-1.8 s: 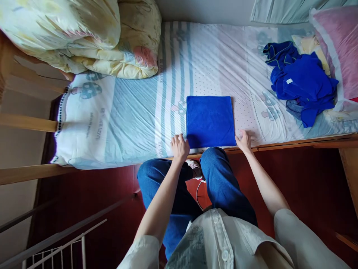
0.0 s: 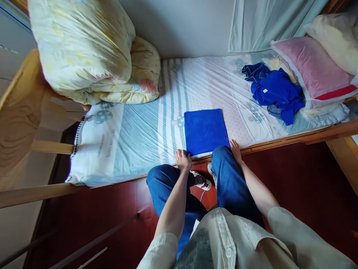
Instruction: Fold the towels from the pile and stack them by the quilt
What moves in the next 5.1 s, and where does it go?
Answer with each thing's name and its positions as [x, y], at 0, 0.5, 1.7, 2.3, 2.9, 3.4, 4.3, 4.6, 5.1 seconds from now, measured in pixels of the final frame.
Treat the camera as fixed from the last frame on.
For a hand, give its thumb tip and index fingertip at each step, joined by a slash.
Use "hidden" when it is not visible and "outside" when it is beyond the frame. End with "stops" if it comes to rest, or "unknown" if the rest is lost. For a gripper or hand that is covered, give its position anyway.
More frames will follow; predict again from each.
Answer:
left hand: [189, 154]/[186, 150] [188, 154]/[188, 153] [187, 144]/[186, 145] [185, 147]/[185, 149] [185, 149]/[183, 149] [196, 154]/[197, 146] [187, 148]/[190, 144] [186, 145]/[185, 144] [185, 145]/[185, 144]
right hand: [228, 148]/[227, 141] [229, 145]/[230, 145] [224, 137]/[226, 137] [226, 139]/[226, 141] [228, 138]/[228, 139] [228, 145]/[222, 141] [223, 140]/[223, 139] [223, 138]/[224, 139] [224, 136]/[226, 139]

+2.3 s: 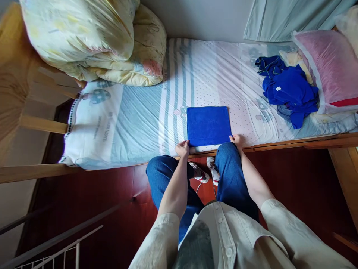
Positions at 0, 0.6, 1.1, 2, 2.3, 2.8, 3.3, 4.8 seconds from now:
left hand: [187, 139]/[186, 140] [186, 141]/[185, 141] [197, 147]/[199, 139] [189, 141]/[192, 137] [188, 137]/[187, 136] [187, 137]/[187, 136] [186, 139]/[187, 139] [193, 148]/[196, 137]

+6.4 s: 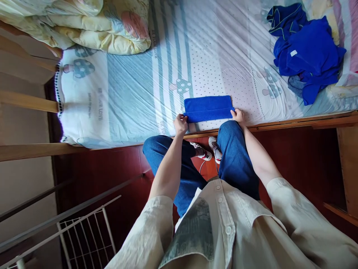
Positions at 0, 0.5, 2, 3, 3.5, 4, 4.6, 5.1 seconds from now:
left hand: [185, 116]/[185, 116] [185, 116]/[185, 116] [184, 116]/[185, 116] [193, 123]/[194, 112] [189, 121]/[194, 114] [186, 119]/[187, 113] [184, 115]/[183, 115] [184, 116]/[184, 117]
right hand: [230, 110]/[232, 114] [230, 110]/[231, 115] [231, 110]/[231, 113] [229, 118]/[226, 108] [231, 117]/[226, 111] [228, 115]/[230, 113] [228, 110]/[231, 116] [228, 111]/[230, 115]

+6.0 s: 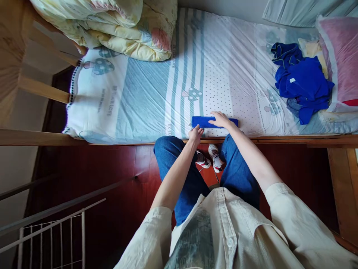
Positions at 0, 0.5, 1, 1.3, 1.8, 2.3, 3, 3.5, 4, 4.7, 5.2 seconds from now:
blue towel: [214, 123] [214, 120] [203, 109] [195, 98] [156, 67] [125, 44] [127, 38] [132, 53] stops
blue towel with white tag: [306, 83] [306, 83] [306, 83] [306, 83] [306, 83] [306, 83] [306, 83] [306, 83] [306, 83] [306, 83] [297, 87]
left hand: [199, 124]/[197, 125] [195, 120]/[190, 119] [189, 104]/[181, 102] [184, 96]/[181, 95] [177, 92]/[165, 87] [150, 77]/[141, 71] [150, 70]/[141, 64] [141, 83]/[134, 82] [176, 126]/[175, 123] [222, 138]/[226, 130] [220, 138]/[223, 131]
right hand: [208, 122]/[208, 114] [201, 125]/[200, 111] [192, 111]/[194, 98] [182, 94]/[187, 85] [129, 54]/[146, 49] [99, 32]/[113, 22] [105, 26]/[117, 14] [157, 62]/[168, 53] [256, 123]/[260, 122] [301, 108]/[309, 102] [309, 98]/[309, 95]

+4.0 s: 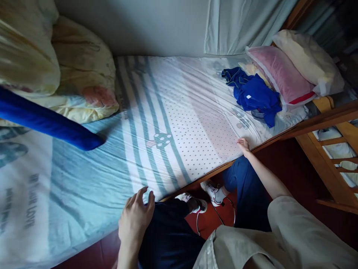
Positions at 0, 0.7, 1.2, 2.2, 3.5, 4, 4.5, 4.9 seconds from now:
blue towel with white tag: [258, 98] [258, 98] [260, 95] [278, 193] outside outside outside [234, 250]
left hand: [151, 191]/[149, 185] [210, 170]/[210, 159] [207, 170]/[208, 160] [288, 224]/[290, 211] unknown
right hand: [236, 141]/[239, 139] [266, 116]/[268, 109] [267, 106]/[266, 103] [290, 210]/[286, 209] outside [269, 237]/[265, 231] [313, 172]/[302, 168] [327, 162]/[313, 158]

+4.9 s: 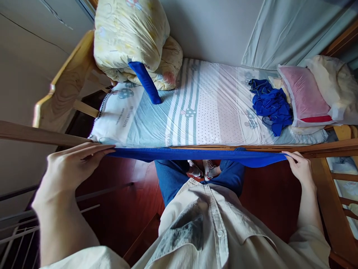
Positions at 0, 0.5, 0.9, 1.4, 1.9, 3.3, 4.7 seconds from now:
blue towel with white tag: [199, 155] [202, 134] [198, 102] [202, 117] [203, 127] stops
left hand: [109, 149]/[113, 147] [143, 106]/[137, 116] [135, 92]/[139, 92] [161, 128]/[164, 130] [160, 141]/[163, 144] [193, 136]/[192, 129] [217, 135]/[219, 128]
right hand: [286, 154]/[280, 152] [267, 125]/[266, 127] [263, 109]/[261, 107] [244, 131]/[241, 130] [246, 143]/[242, 143] [213, 131]/[211, 127] [235, 130]/[236, 125]

